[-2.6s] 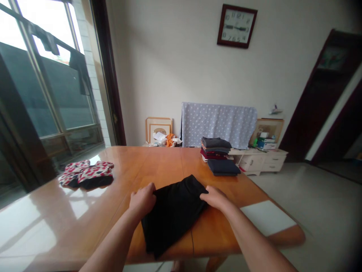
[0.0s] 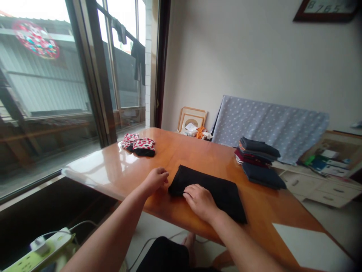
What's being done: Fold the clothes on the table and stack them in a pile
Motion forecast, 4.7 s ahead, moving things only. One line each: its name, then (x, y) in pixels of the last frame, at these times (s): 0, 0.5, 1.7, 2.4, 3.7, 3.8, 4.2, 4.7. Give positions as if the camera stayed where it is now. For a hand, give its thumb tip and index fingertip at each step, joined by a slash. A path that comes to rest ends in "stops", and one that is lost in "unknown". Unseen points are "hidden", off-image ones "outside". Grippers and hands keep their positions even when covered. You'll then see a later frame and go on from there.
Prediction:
left hand: (170, 174)/(168, 177) (181, 167)/(180, 173) (183, 164)/(184, 168) (183, 167)/(184, 163) (183, 165)/(186, 162) (190, 170)/(192, 166) (190, 175)/(187, 168) (202, 180)/(202, 174)
right hand: (186, 194)/(184, 195) (197, 178)/(194, 182) (199, 177)/(195, 176) (185, 190)/(181, 183) (196, 177)/(192, 173) (207, 174)/(206, 170) (211, 180)/(216, 175) unknown

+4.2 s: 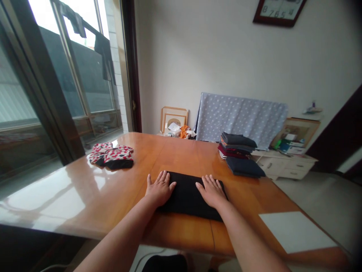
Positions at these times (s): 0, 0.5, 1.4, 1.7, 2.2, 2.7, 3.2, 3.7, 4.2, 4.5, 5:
black garment: (188, 196) (188, 196) (198, 197) (197, 196) (194, 195) stops
left hand: (175, 184)/(172, 175) (187, 188)/(188, 181) (224, 211)/(223, 210) (225, 199)/(221, 201) (218, 207)/(216, 194) (225, 214)/(226, 210) (222, 218)/(227, 207) (219, 213)/(226, 208) (230, 207)/(229, 210) (230, 215)/(226, 198) (228, 215)/(222, 196)

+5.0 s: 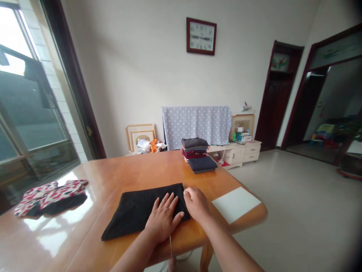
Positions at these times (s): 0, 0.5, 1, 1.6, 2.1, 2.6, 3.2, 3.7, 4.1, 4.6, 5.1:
black garment: (147, 209) (147, 209) (147, 209) (147, 209) (147, 209) (147, 209) (147, 209) (147, 209) (145, 210) (144, 210) (134, 212)
left hand: (182, 215)/(179, 199) (182, 216)/(177, 197) (174, 206)/(176, 195) unknown
right hand: (186, 192)/(184, 194) (178, 193)/(179, 185) (190, 201)/(191, 193) (189, 204)/(191, 196) (192, 204)/(192, 197) (177, 199)/(179, 189) (181, 194)/(183, 193) (177, 198)/(182, 197) (178, 197)/(181, 197) (177, 196)/(178, 197) (170, 191)/(169, 189)

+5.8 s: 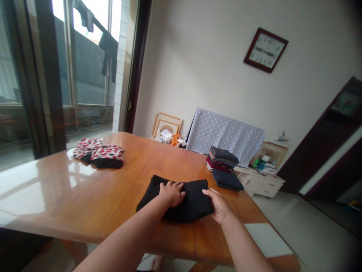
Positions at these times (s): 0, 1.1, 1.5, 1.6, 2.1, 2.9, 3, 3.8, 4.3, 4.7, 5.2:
black garment: (176, 200) (172, 199) (162, 200) (161, 199) (158, 199) (159, 199) (159, 197) (162, 198) (197, 210) (201, 212) (200, 211)
left hand: (187, 193)/(185, 186) (167, 197)/(169, 184) (150, 205)/(152, 186) (149, 205)/(152, 184) (144, 200)/(148, 185) (143, 199)/(148, 196) (143, 199)/(147, 197) (145, 200)/(149, 197) (188, 249)/(196, 247) (170, 213)/(178, 205) (173, 213)/(179, 211)
right hand: (203, 192)/(200, 188) (190, 184)/(190, 181) (166, 183)/(168, 181) (161, 184)/(164, 181) (149, 189)/(152, 183) (150, 189)/(153, 179) (149, 189)/(153, 179) (170, 203)/(176, 208) (213, 193)/(211, 189) (220, 208)/(217, 202) (218, 225)/(215, 219)

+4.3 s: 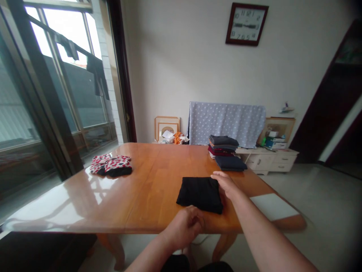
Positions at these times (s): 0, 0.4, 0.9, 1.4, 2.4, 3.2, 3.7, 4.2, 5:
left hand: (195, 224)/(201, 221) (176, 200)/(182, 193) (179, 200)/(184, 197) (198, 183)/(197, 178) (199, 188)/(194, 179) (200, 193)/(198, 185) (212, 207)/(217, 201) (214, 203)/(217, 200) (214, 209)/(217, 200)
right hand: (213, 177)/(211, 174) (220, 188)/(217, 184) (221, 202)/(218, 198) (222, 199)/(220, 202) (202, 187)/(207, 180) (231, 202)/(226, 197) (227, 209)/(224, 209) (223, 211)/(223, 209) (222, 211)/(216, 200)

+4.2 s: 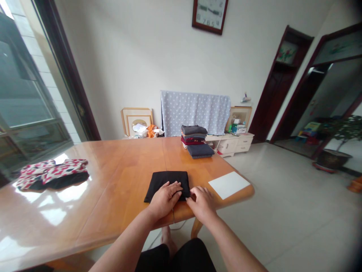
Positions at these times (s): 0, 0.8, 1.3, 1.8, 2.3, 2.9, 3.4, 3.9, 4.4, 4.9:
left hand: (181, 194)/(185, 190) (180, 200)/(184, 190) (186, 185)/(182, 188) (180, 182)/(179, 186) (180, 182)/(178, 185) (180, 182)/(178, 185) (182, 184)/(179, 187) (182, 184)/(180, 187) (180, 187)/(184, 188) (185, 192)/(188, 190)
right hand: (190, 199)/(191, 197) (190, 200)/(185, 190) (197, 180)/(194, 179) (189, 176)/(189, 176) (188, 175)/(189, 175) (186, 176)/(186, 177) (185, 174)/(187, 173) (185, 180)/(188, 181) (190, 191)/(190, 190) (192, 193)/(193, 192)

